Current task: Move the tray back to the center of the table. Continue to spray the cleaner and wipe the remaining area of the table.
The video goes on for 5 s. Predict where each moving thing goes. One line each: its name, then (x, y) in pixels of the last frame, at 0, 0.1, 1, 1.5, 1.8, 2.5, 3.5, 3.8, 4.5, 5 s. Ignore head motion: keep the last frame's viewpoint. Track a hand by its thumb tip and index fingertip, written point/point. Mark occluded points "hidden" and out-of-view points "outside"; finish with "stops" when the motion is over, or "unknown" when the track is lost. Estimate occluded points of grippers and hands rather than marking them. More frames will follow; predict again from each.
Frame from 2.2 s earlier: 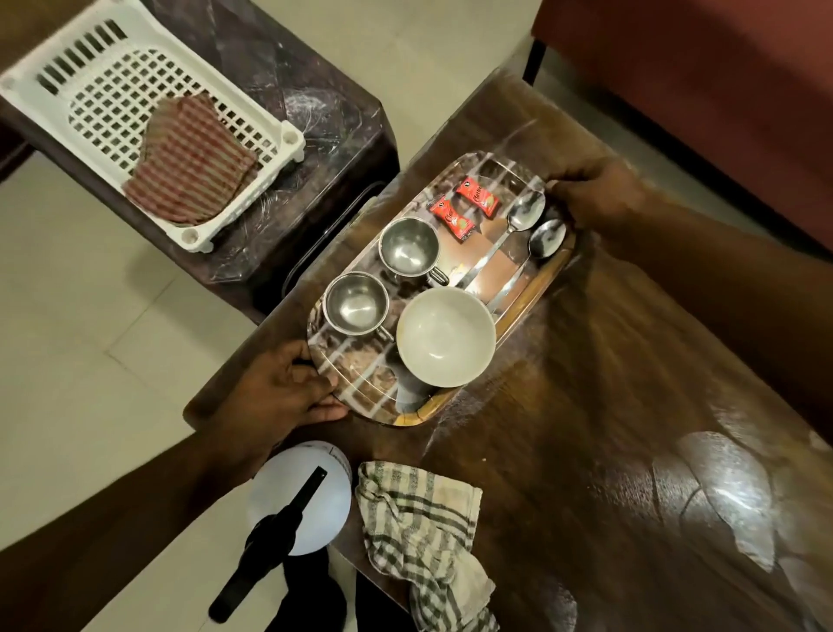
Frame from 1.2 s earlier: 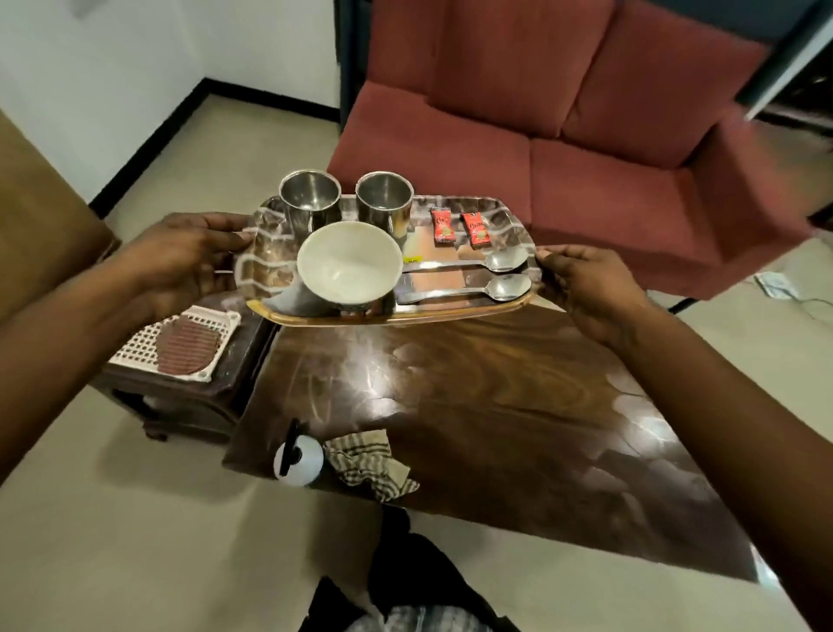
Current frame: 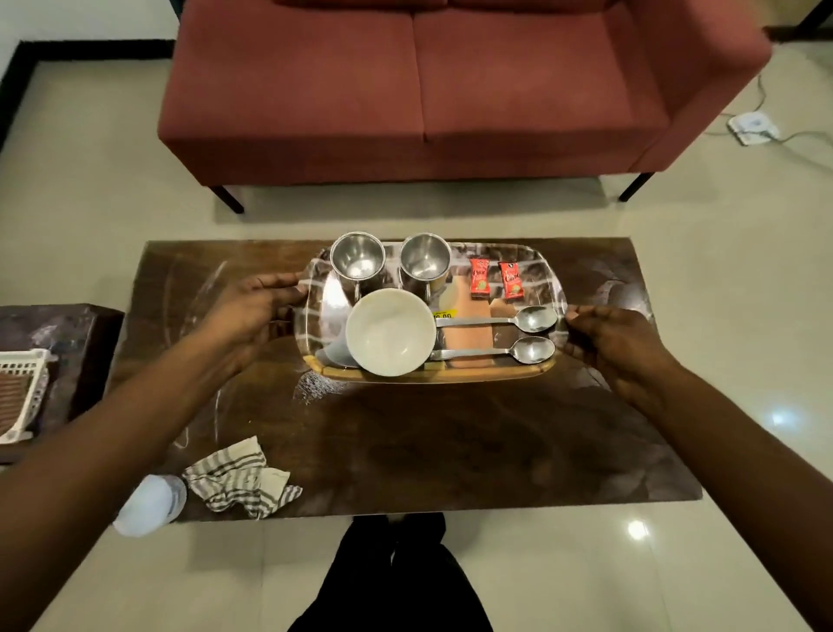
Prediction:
patterned serving tray with cups, bowl, spoons and candies: (431, 313) (433, 327) (434, 348) (434, 350) (434, 350) (451, 343) stops
white spray bottle with black nozzle: (150, 506) (150, 506) (150, 506) (150, 506) (150, 506) (150, 506) (150, 506) (150, 465) (171, 390) (140, 414)
cream and dark green checked cloth: (241, 478) (241, 478) (241, 478) (241, 478) (241, 478) (241, 478) (232, 470) (236, 466) (259, 370) (260, 257)
left hand: (302, 297)/(310, 287) (321, 311)/(325, 302) (353, 333)/(355, 324) (355, 336)/(359, 325) (354, 334)/(356, 326) (109, 384)/(120, 377) (124, 476)/(98, 441) (114, 432)/(106, 409) (140, 315)/(147, 319) (112, 337)/(111, 325)
right hand: (570, 319)/(559, 317) (552, 335)/(543, 333) (519, 349)/(514, 348) (517, 351)/(512, 350) (517, 351)/(512, 351) (378, 385)/(374, 366) (226, 496)/(224, 480) (238, 491)/(232, 467) (260, 401)/(238, 370) (230, 266)/(248, 243)

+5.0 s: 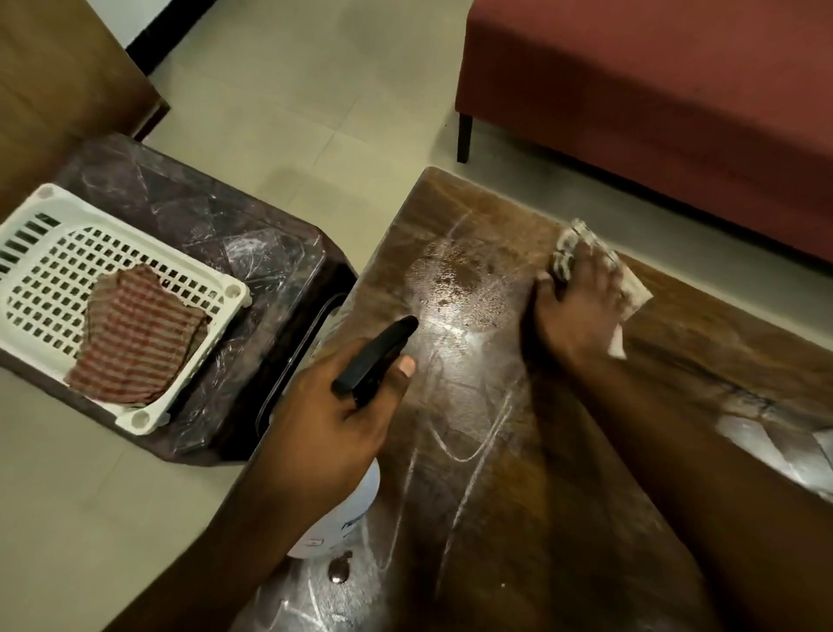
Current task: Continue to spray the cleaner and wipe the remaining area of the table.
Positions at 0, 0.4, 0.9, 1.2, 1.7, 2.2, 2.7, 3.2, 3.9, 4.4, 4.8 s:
white spray bottle with black nozzle: (345, 482) (325, 496) (304, 475) (304, 476) (273, 550) outside outside outside outside outside outside
cream and dark green checked cloth: (596, 276) (381, 309) (390, 246) (496, 211) (514, 332) (596, 407) (403, 513) (500, 342) (343, 353) (439, 509) outside
left hand: (410, 364)/(416, 337) (376, 367)/(383, 363) (348, 341)/(346, 350) (350, 339)/(346, 350) (348, 442)/(349, 438) (352, 566)/(357, 551) outside outside outside outside outside
right hand: (550, 270)/(588, 243) (389, 353)/(368, 326) (384, 256)/(370, 223) (468, 246)/(469, 208) (509, 369)/(509, 328) (562, 433)/(574, 388) (371, 626)/(353, 555) (452, 359)/(477, 323) (291, 410)/(304, 360) (405, 581)/(419, 513) outside

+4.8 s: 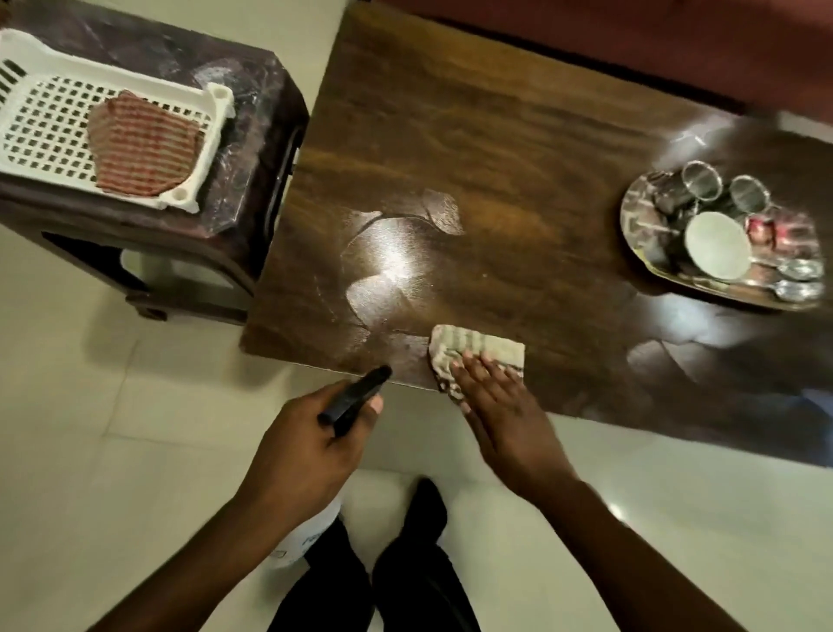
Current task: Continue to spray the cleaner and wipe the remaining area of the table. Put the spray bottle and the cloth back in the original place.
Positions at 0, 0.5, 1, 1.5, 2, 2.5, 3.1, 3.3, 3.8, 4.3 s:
white spray bottle with black nozzle: (316, 506) (344, 535) (324, 491) (345, 328) hidden hidden hidden outside outside outside
cream and dark green checked cloth: (474, 360) (513, 356) (527, 369) (603, 353) hidden hidden outside outside (131, 115) (97, 92)
left hand: (376, 397)/(362, 418) (408, 432)/(401, 442) (381, 383)/(384, 374) unknown
right hand: (468, 400)/(462, 362) (467, 387)/(481, 351) (505, 405)/(509, 371) (674, 293)/(622, 285) unknown

